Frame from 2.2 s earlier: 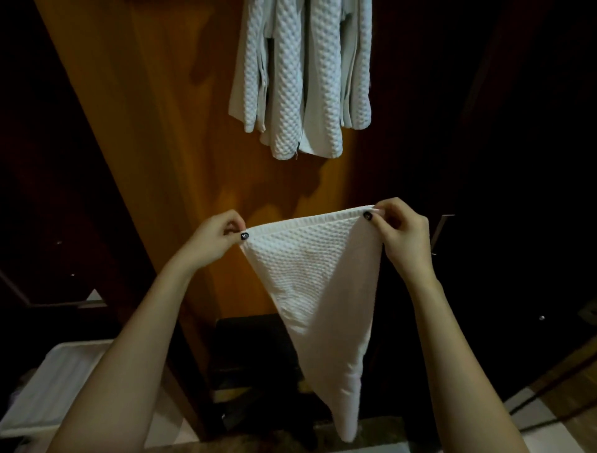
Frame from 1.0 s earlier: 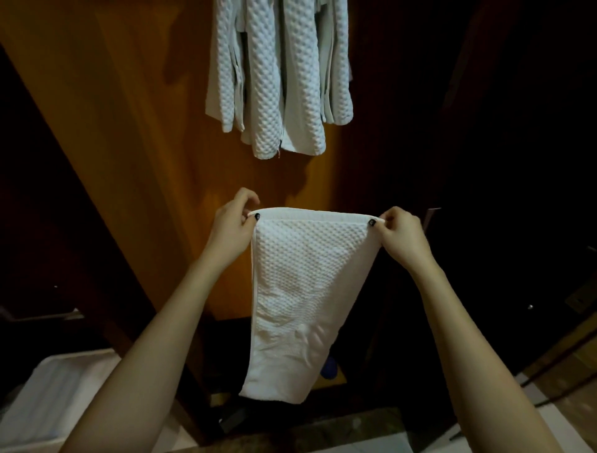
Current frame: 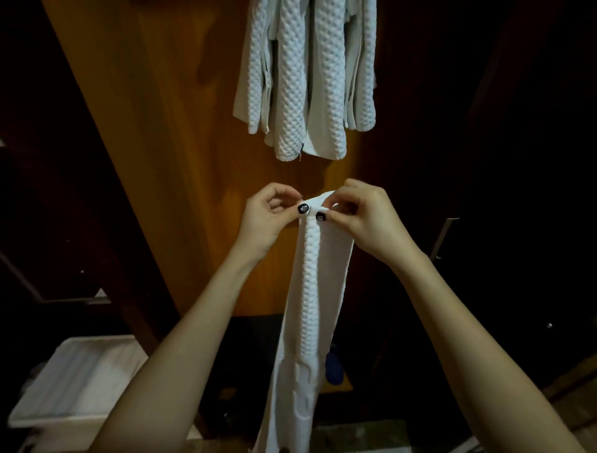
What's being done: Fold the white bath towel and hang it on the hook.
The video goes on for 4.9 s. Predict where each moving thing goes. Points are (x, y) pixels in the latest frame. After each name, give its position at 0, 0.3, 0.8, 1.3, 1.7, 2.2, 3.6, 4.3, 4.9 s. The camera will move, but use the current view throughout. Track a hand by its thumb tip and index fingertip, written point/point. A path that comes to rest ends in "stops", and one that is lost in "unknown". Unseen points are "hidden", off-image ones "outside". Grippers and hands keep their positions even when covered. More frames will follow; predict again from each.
white textured bath towel: (308, 327) (298, 321) (301, 294) (316, 260) (339, 245) (344, 236) (352, 188) (371, 141) (359, 48)
left hand: (305, 208)/(300, 198) (295, 197)/(297, 193) (285, 187)/(271, 163) (294, 177)/(292, 128) (336, 205)/(343, 157) (350, 193)/(358, 161) (338, 116)/(346, 89) (350, 104)/(346, 74) (347, 43)/(355, 16)
right hand: (321, 212)/(324, 210) (308, 204)/(311, 201) (326, 196)/(341, 193) (320, 131)/(338, 127) (358, 82)/(381, 86) (397, 65)/(417, 34) (369, 176)/(392, 128) (388, 96)/(380, 71) (345, 127)/(360, 78)

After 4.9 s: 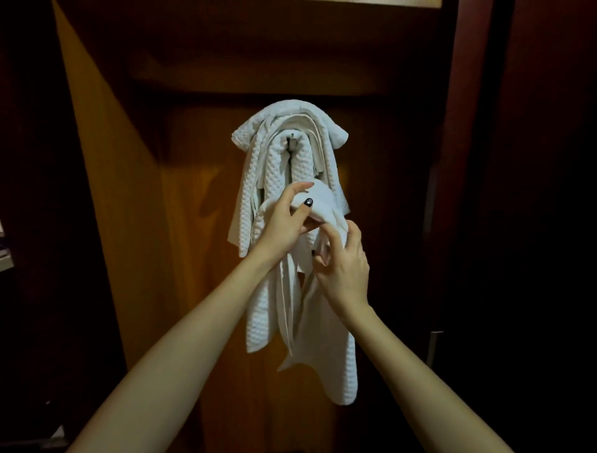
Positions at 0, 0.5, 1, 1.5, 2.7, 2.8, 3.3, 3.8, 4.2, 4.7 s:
white textured bath towel: (319, 204) (303, 212) (301, 220) (302, 232) (278, 225) (277, 212) (292, 217) (295, 221) (281, 221) (261, 206)
left hand: (309, 202)/(314, 185) (296, 214)/(297, 198) (290, 233)/(283, 204) (292, 246)/(284, 220) (239, 242)/(268, 235) (239, 239)/(264, 240) (262, 240)/(270, 227) (292, 231)/(293, 201) (274, 225)/(272, 200) (258, 206)/(258, 175)
right hand: (316, 258)/(322, 224) (310, 254)/(314, 230) (334, 259)/(321, 241) (332, 269)/(323, 255) (328, 257)/(319, 252) (327, 243)/(316, 236) (333, 240)/(324, 234) (332, 286)/(334, 274) (343, 331)/(332, 313) (284, 333)/(287, 317)

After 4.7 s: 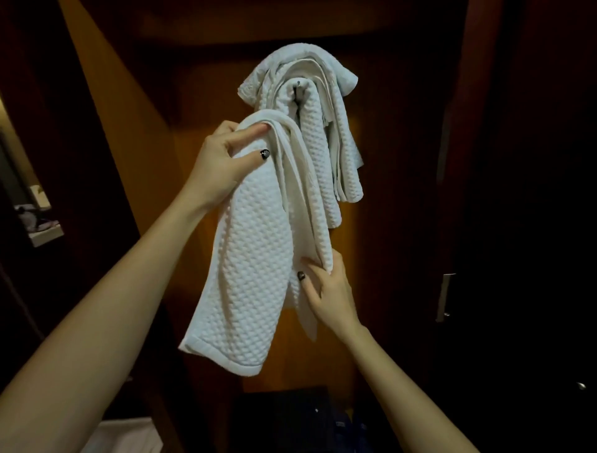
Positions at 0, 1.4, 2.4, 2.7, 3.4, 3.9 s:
white textured bath towel: (271, 154) (281, 199) (291, 44) outside (290, 30) (298, 30)
left hand: (267, 152)/(265, 121) (219, 205)/(236, 185) (222, 86)/(231, 58) (222, 40)/outside (236, 62)/(248, 40) (237, 56)/(249, 39)
right hand: (300, 274)/(302, 261) (374, 237)/(344, 213) (389, 61)/(369, 40) (392, 6)/outside (386, 49)/(371, 35) (382, 60)/(367, 39)

